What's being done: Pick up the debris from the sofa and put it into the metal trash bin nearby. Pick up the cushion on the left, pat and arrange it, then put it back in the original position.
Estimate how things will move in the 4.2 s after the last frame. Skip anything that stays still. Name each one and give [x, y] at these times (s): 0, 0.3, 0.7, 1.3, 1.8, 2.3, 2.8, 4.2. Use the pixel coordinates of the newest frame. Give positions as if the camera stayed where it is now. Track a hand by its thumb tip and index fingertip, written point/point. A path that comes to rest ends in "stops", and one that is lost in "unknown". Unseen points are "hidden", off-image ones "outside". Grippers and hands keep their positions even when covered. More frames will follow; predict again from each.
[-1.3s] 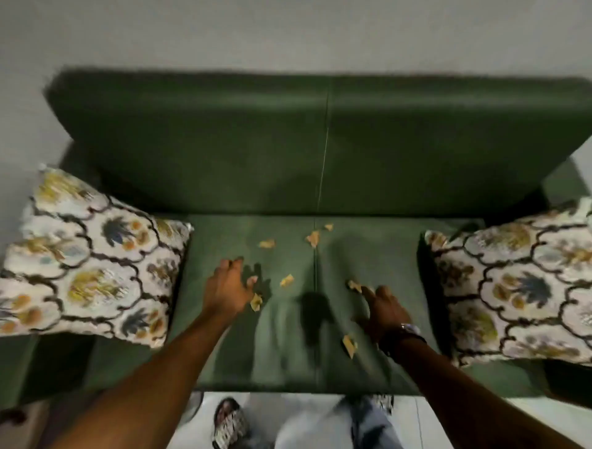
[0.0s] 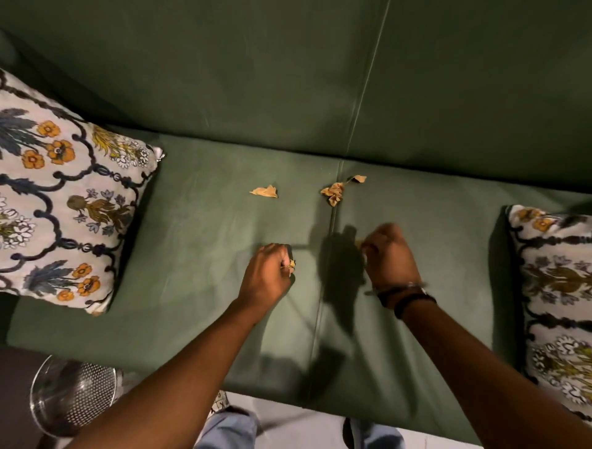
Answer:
small bunch of dry leaf scraps: [291, 267] [264, 291] [224, 325] [53, 400] hidden hidden hidden hidden
small bunch of dry leaf scraps: [361, 245] [317, 207] [290, 247] [66, 394] hidden hidden hidden hidden
flat tan leaf scrap: [265, 192] [265, 192] [265, 192] [265, 192] [265, 192] [264, 199] [36, 401] hidden
crumpled tan leaf scrap: [334, 192] [334, 192] [334, 192] [334, 192] [334, 192] [317, 194] [58, 386] hidden
floral patterned cushion: [60, 199] [60, 199] [60, 199] [60, 199] [60, 199] [60, 199] [60, 199] [161, 82]
left hand: [284, 271]/[285, 270] [260, 292]/[254, 297] [221, 326]/[212, 336] [45, 403]/[40, 409] [195, 258]/[190, 242] [258, 203]/[257, 204] [47, 385]/[51, 390] [44, 95]/[54, 66]
right hand: [368, 246]/[364, 246] [324, 205]/[329, 195] [298, 248]/[294, 251] [53, 394]/[77, 374] [266, 227]/[271, 209] [320, 191]/[321, 198] [48, 391]/[57, 397] [158, 121]/[204, 98]

